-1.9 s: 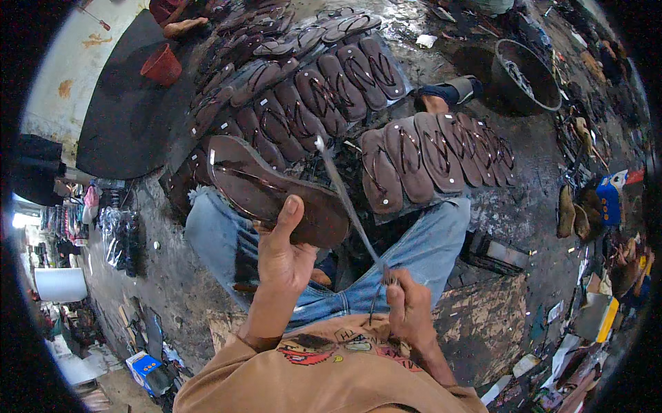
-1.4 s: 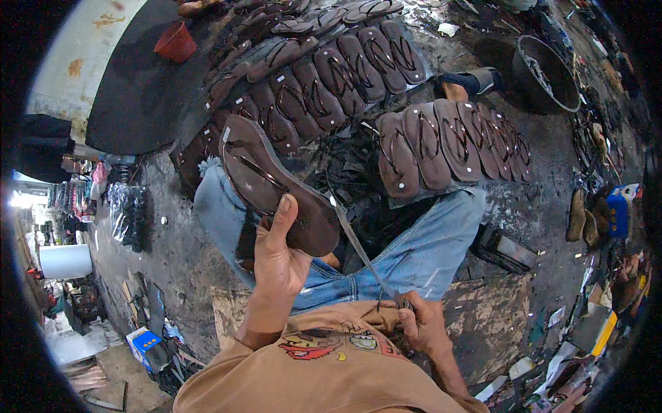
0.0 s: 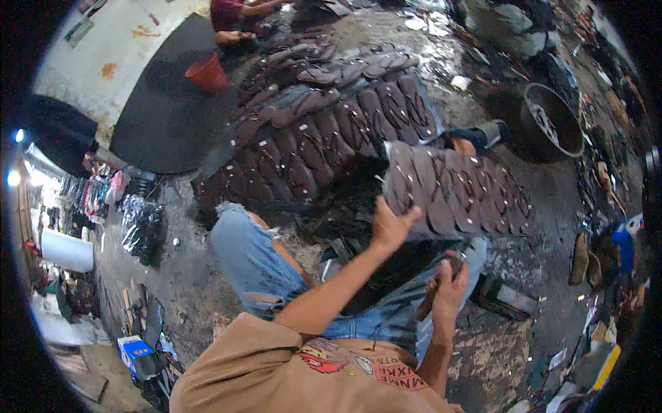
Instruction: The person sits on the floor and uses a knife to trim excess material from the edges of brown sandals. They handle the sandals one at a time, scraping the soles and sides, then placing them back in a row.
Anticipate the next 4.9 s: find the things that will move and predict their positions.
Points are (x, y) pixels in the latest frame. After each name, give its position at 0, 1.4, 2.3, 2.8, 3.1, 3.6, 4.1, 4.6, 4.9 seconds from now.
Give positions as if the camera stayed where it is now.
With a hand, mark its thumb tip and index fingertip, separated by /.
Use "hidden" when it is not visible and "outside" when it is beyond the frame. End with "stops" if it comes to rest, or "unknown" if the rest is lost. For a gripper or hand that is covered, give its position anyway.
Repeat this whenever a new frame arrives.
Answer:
long-bladed knife: (453, 258) (379, 241) (349, 278) (313, 223) (337, 249) (372, 287) (324, 248) (343, 159) (359, 207)
brown flip-flop sandal: (399, 181) (367, 194) (303, 292) (311, 298) (210, 218) (296, 217) (299, 241) (307, 256) (306, 286)
brown flip-flop sandal: (431, 189) (407, 194) (402, 206) stops
short sheet of joined brown sandals: (460, 192) (444, 199) (452, 199) stops
left hand: (415, 209)/(385, 195) (377, 201)/(367, 198) (294, 229)/(306, 229) (323, 253)/(327, 244) (306, 221)/(308, 200) (312, 224)/(316, 214) (327, 282)/(324, 262) (324, 315)/(321, 287) (281, 224)/(296, 227)
right hand: (452, 264)/(449, 260) (362, 208)/(365, 203) (384, 322)/(384, 318) (368, 251)/(377, 255) (424, 209)/(410, 214) (391, 333)/(394, 327) (364, 288)/(368, 278) (329, 221)/(324, 225) (367, 276)/(355, 275)

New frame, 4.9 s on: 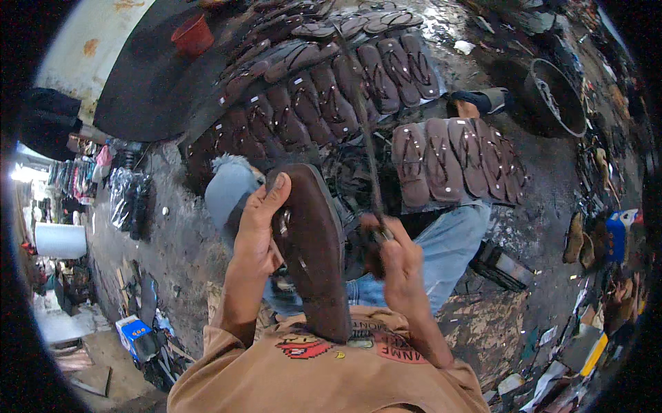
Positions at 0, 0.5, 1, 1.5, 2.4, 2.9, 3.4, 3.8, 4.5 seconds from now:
long-bladed knife: (370, 160) (336, 209) (348, 250) (359, 286) (368, 274) (396, 195) (486, 223) (470, 208) (397, 205)
brown flip-flop sandal: (310, 248) (322, 268) (313, 246) (301, 303) (290, 195) (292, 193) hidden hidden hidden
brown flip-flop sandal: (411, 165) (411, 165) (411, 165) (411, 165) (411, 165) (411, 165) (407, 167) (385, 140) (393, 131)
short sheet of joined brown sandals: (461, 161) (461, 161) (461, 161) (461, 161) (461, 161) (461, 161) (455, 161) (443, 150) (454, 144)
left hand: (284, 178)/(300, 181) (308, 209)/(315, 201) (311, 224)/(314, 187) (331, 294)/(329, 277) (313, 235)/(318, 217) (320, 257)/(315, 228) (420, 182)/(395, 187) (399, 153)/(378, 161) (385, 134)/(381, 147)
right hand: (379, 236)/(364, 236) (372, 265)/(378, 270) (408, 178)/(389, 186) (402, 317)/(403, 307) (392, 318)/(395, 308) (407, 203)/(390, 216) (480, 245)/(456, 250) (445, 240)/(444, 228) (394, 232)/(395, 237)

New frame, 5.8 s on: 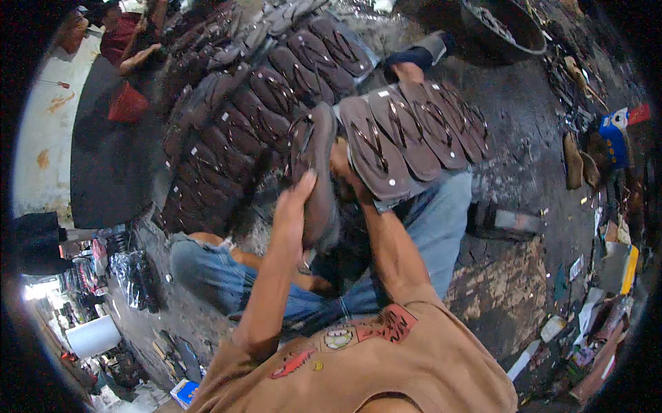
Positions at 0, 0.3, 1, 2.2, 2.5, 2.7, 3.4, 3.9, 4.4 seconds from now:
long-bladed knife: hidden (362, 81) (343, 291) (346, 310) (350, 324) (349, 315) (348, 284) (260, 237) (229, 143)
brown flip-flop sandal: (312, 176) (302, 201) (293, 295) (291, 345) (311, 357) (331, 349) (238, 251) (254, 257) (247, 245)
left hand: (308, 176)/(318, 184) (308, 246)/(291, 219) (239, 263)/(255, 252) (294, 353)/(289, 321) (325, 368)/(325, 344) (342, 374)/(342, 347) (254, 281)/(261, 263) (291, 304)/(282, 279) (276, 296)/(265, 263)
right hand: (327, 149)/(334, 156) (312, 159)/(317, 154) (383, 335)/(387, 326) (406, 340)/(405, 320) (378, 328)/(382, 320) (326, 293)/(331, 286) (390, 326)/(394, 311) (315, 265)/(328, 265) (234, 176)/(237, 195)

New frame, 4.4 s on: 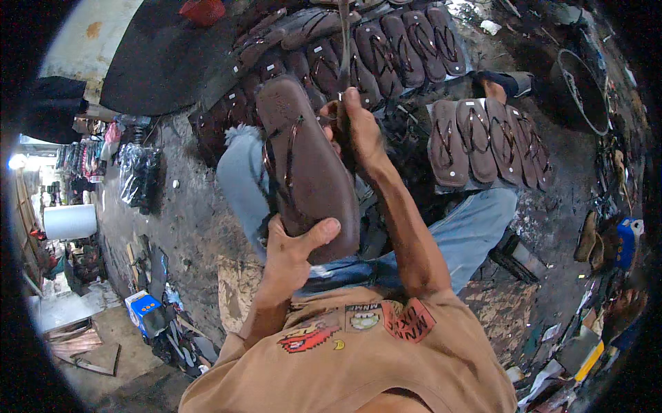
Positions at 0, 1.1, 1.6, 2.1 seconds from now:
long-bladed knife: (344, 67) (357, 149) (358, 130) (415, 150)
brown flip-flop sandal: (307, 170) (336, 240) (411, 267) (336, 109)
left hand: (341, 226)/(331, 192) (347, 189)/(352, 173) (429, 269)/(425, 227) (338, 110)/(353, 101)
right hand: (336, 98)/(324, 118) (407, 213)/(419, 213) (390, 139)/(399, 155) (435, 235)/(422, 228)

